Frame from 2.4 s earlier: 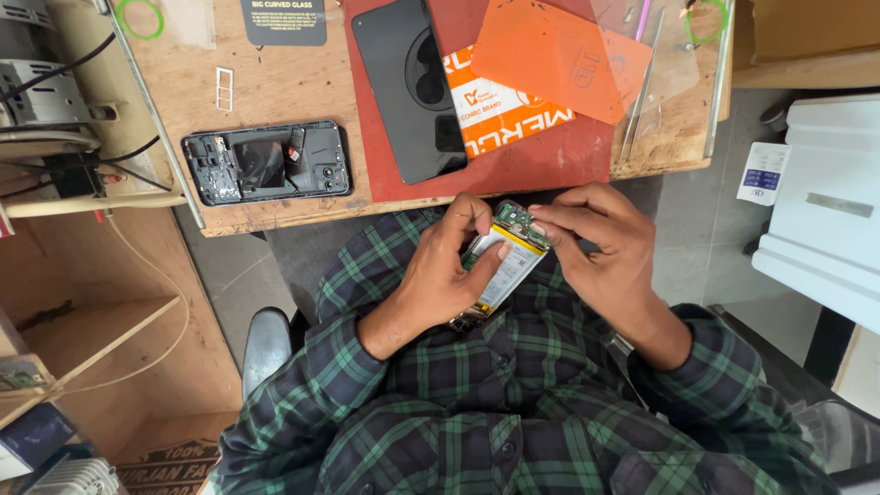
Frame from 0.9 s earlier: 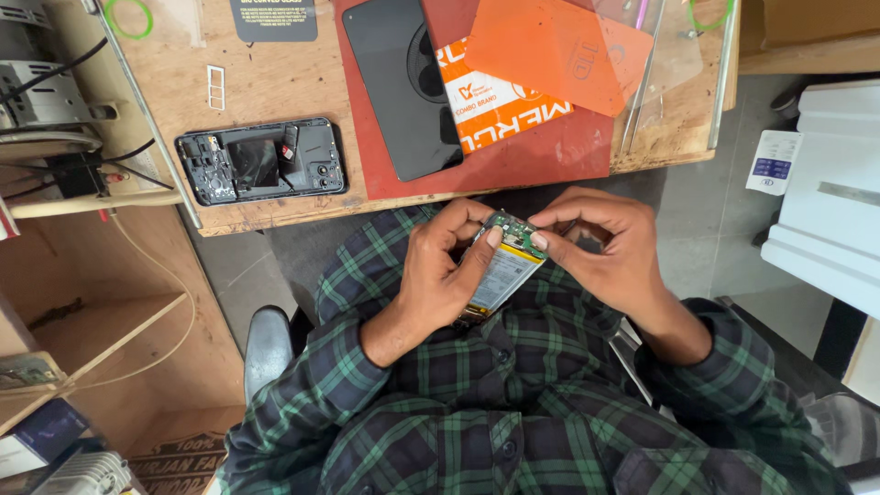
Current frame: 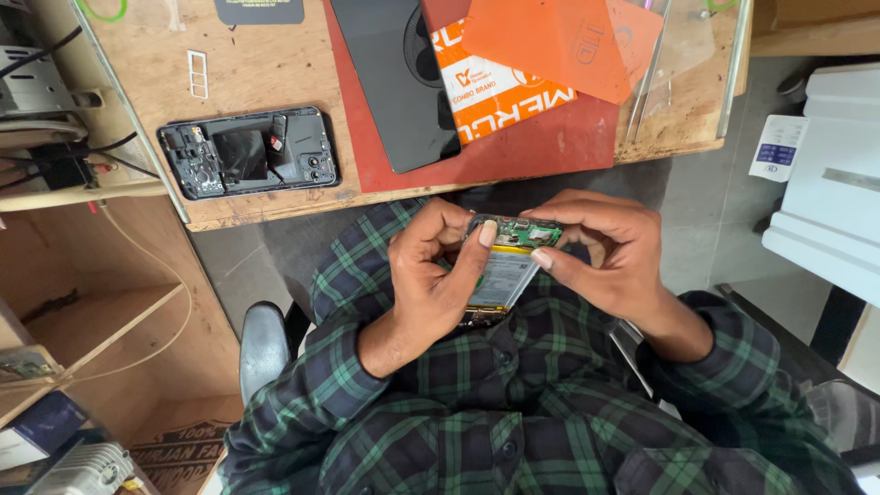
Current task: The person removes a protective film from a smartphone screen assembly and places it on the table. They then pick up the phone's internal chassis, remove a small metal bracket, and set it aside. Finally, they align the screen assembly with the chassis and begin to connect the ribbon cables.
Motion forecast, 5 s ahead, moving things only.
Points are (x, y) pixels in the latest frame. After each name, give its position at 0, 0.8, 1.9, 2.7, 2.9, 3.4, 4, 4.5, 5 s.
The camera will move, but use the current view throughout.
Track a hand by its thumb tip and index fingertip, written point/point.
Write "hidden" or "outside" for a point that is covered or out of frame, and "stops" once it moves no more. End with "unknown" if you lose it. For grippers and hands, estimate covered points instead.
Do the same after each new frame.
phone chassis with battery: (503, 269) (507, 273) (506, 273) (511, 273) (512, 274) (508, 275) (499, 277) (501, 276) (513, 294)
left hand: (489, 229)/(478, 234) (494, 233)/(484, 238) (467, 227)/(489, 237) (474, 234)/(493, 238) (480, 241)/(494, 239) (496, 237)/(481, 246) (491, 228)/(482, 240) (494, 234)/(487, 245) (502, 291)/(492, 288)
right hand: (539, 250)/(531, 216) (540, 246)/(530, 221) (541, 245)/(539, 236) (545, 251)/(528, 232) (543, 250)/(532, 235) (546, 257)/(529, 229) (540, 236)/(531, 225) (539, 235)/(530, 228) (536, 301)/(532, 272)

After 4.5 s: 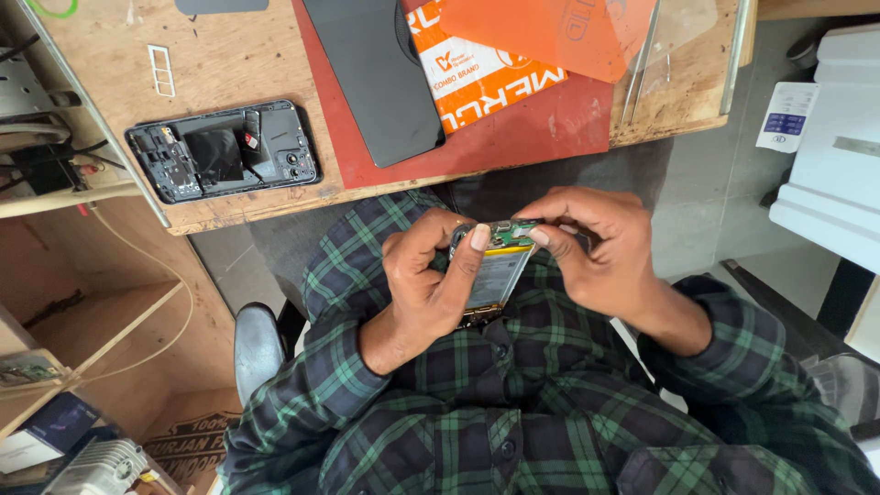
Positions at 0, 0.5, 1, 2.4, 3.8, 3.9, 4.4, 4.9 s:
phone chassis with battery: (492, 271) (503, 292) (507, 328) (498, 322) (525, 281) (525, 279) (529, 276) (507, 263)
left hand: (482, 229)/(476, 240) (490, 291)/(480, 287) (502, 345)/(492, 321) (513, 368)/(498, 326) (495, 268)/(500, 243) (499, 267)/(504, 242) (499, 258)/(503, 229) (482, 231)/(490, 214)
right hand: (531, 225)/(522, 219) (528, 297)/(523, 267) (524, 328)/(522, 306) (528, 344)/(518, 321) (521, 272)/(529, 252) (520, 271)/(528, 250) (519, 260)/(532, 247) (556, 232)/(533, 209)

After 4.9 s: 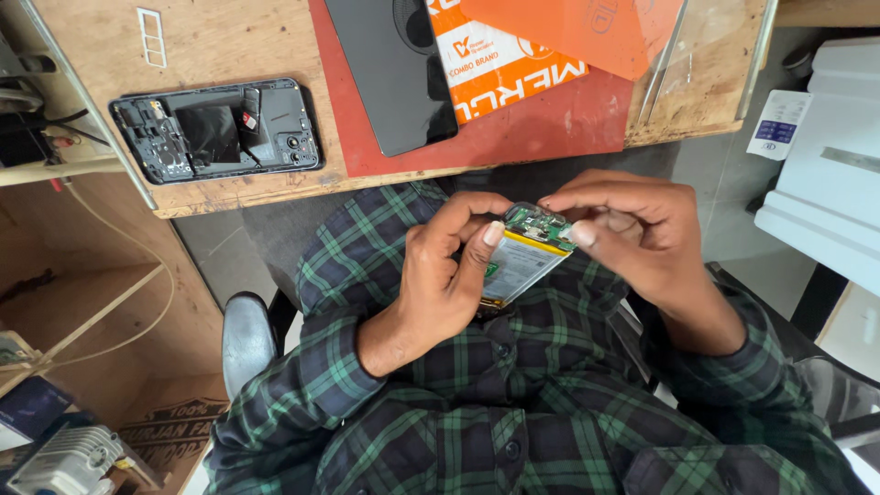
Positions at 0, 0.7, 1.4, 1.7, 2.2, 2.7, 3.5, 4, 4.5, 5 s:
phone chassis with battery: (523, 258) (529, 256) (528, 259) (529, 252) (450, 237) (415, 219) (497, 36) (460, 48) stops
black screen assembly: (393, 66) (393, 66) (393, 66) (393, 66) (393, 66) (390, 10) outside (691, 122) (197, 329) (94, 326)
black phone frame: (216, 131) (216, 131) (216, 131) (216, 131) (216, 131) (216, 131) (216, 131) (216, 131) (216, 131) (190, 133)
left hand: (499, 224)/(507, 207) (505, 225)/(510, 212) (505, 225)/(511, 212) (522, 244)/(510, 203) (446, 288)/(396, 202) (415, 285)/(375, 180) (529, 97)/outside (319, 188)/(260, 120) (186, 352)/(243, 239) (88, 344)/(118, 236)
right hand: (574, 229)/(552, 203) (549, 229)/(546, 210) (555, 234)/(546, 215) (553, 225)/(553, 211) (443, 95)/(484, 17) (430, 71)/outside outside (692, 141)/(704, 94) (283, 206)/(231, 134) (282, 172)/(191, 79)

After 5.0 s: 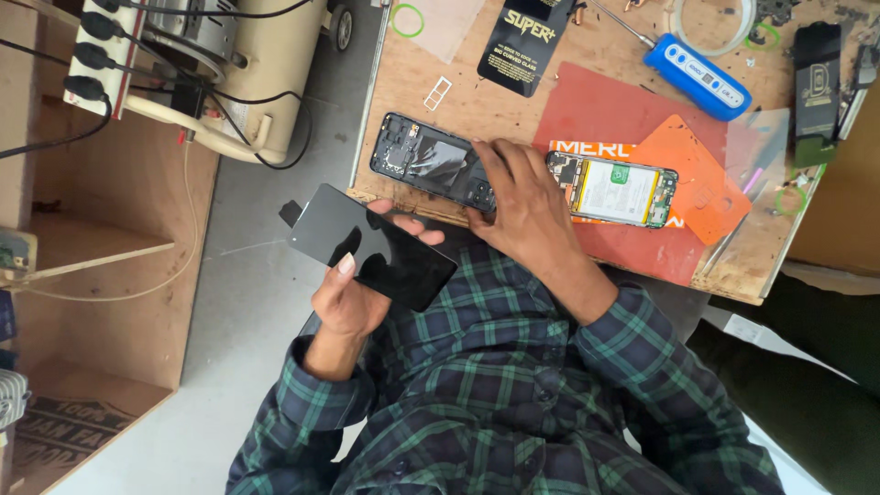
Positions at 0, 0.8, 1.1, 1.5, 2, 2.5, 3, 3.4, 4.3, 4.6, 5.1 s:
phone chassis with battery: (612, 190) (612, 190) (612, 190) (612, 190) (612, 190) (612, 190) (617, 203) (572, 199) (574, 183) (580, 184) (579, 173)
black screen assembly: (373, 249) (432, 200) (513, 186) (603, 177) (613, 184) (702, 248) outside (856, 229) (746, 176) (747, 177) (822, 173)
black phone frame: (435, 164) (644, 184) (739, 267) (799, 301) outside hidden hidden hidden hidden hidden hidden
left hand: (348, 258)/(387, 202) (444, 195)/(443, 169) (510, 183)/(517, 145) (580, 197)/(576, 134) (590, 215)/(578, 146) (668, 286)/(670, 203) (639, 274)/(668, 172) (568, 209)/(631, 189) (599, 278)/(644, 238) (610, 268)/(639, 237) (643, 241)/(640, 237)
right hand: (473, 213)/(480, 142) (656, 253)/(741, 184) (743, 332)/(861, 289) (800, 364)/outside (871, 377)/outside (673, 342)/(673, 294) (771, 296)/(783, 274) (745, 268)/(773, 259) (693, 225)/(727, 188) (693, 226)/(731, 189) (747, 224)/(800, 192)

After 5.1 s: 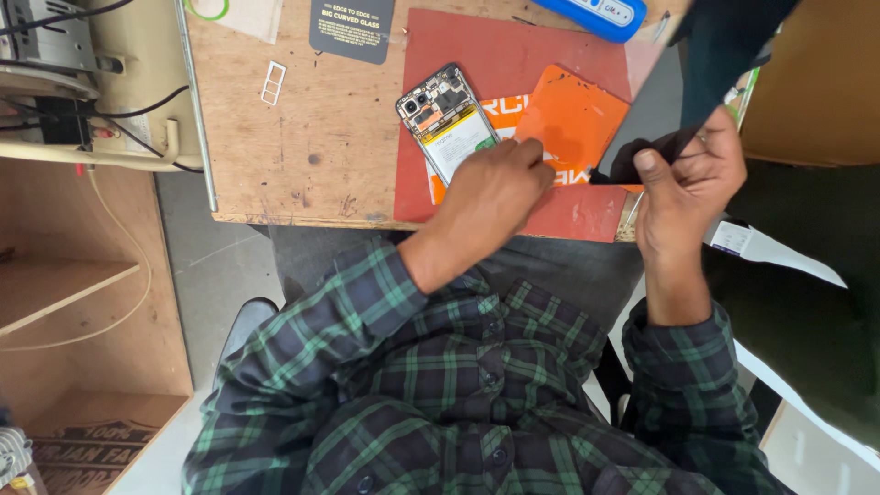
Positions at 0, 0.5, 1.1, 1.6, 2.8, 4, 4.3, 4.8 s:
black screen assembly: (687, 83) (618, 111) (542, 108) (536, 111) (524, 111) stops
orange plastic sheet: (575, 117) (563, 86) (618, 100) stops
left hand: (540, 190)/(536, 187) (518, 182)/(532, 151) (481, 229)/(497, 198) (474, 227)/(506, 200) (480, 233)/(509, 196) (485, 237)/(510, 203) (483, 236)/(513, 204) (488, 233)/(507, 197)
right hand: (637, 151)/(687, 102) (589, 170)/(624, 115) (549, 162)/(569, 97) (543, 164)/(562, 96) (535, 160)/(561, 95) stops

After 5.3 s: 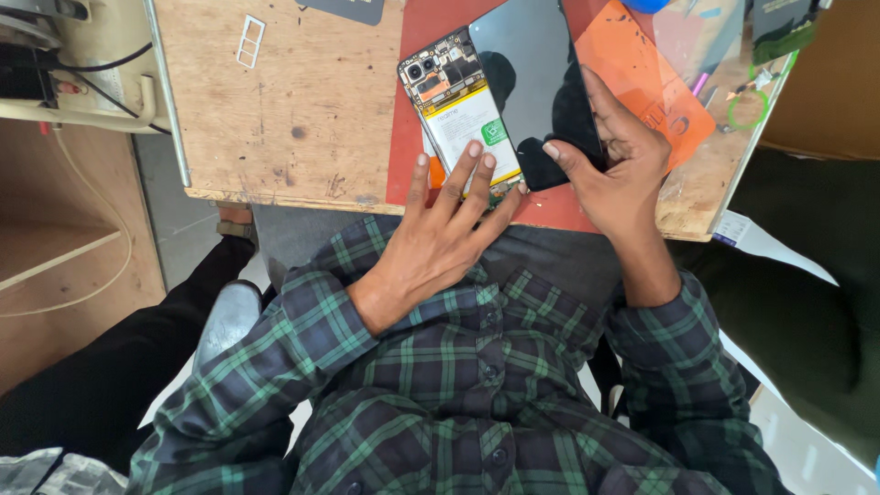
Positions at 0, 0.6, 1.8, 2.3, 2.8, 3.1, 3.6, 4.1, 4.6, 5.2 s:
phone chassis with battery: (461, 115) (457, 116) (456, 124) (467, 126) (474, 124) (484, 145) (487, 149) (486, 165) (548, 150) (544, 172)
black screen assembly: (535, 91) (532, 88) (537, 81) (537, 81) (537, 81) (537, 81) (546, 105) (535, 95) (547, 72) (542, 95)
left hand: (486, 224)/(516, 187) (488, 230)/(517, 181) (487, 235)/(519, 192) (484, 233)/(518, 188) (486, 230)/(511, 166) (468, 130)/outside (520, 50)/(483, 36) (477, 72)/(469, 77) (471, 121)/(470, 133) (474, 129)/(473, 138)
right hand: (549, 143)/(586, 67) (547, 138)/(586, 65) (491, 131)/(494, 119) (535, 113)/(529, 89) (613, 216)/(612, 196) (538, 240)/(524, 227) (532, 232)/(514, 214) (566, 236)/(548, 216) (516, 203)/(508, 192) (521, 218)/(508, 208)

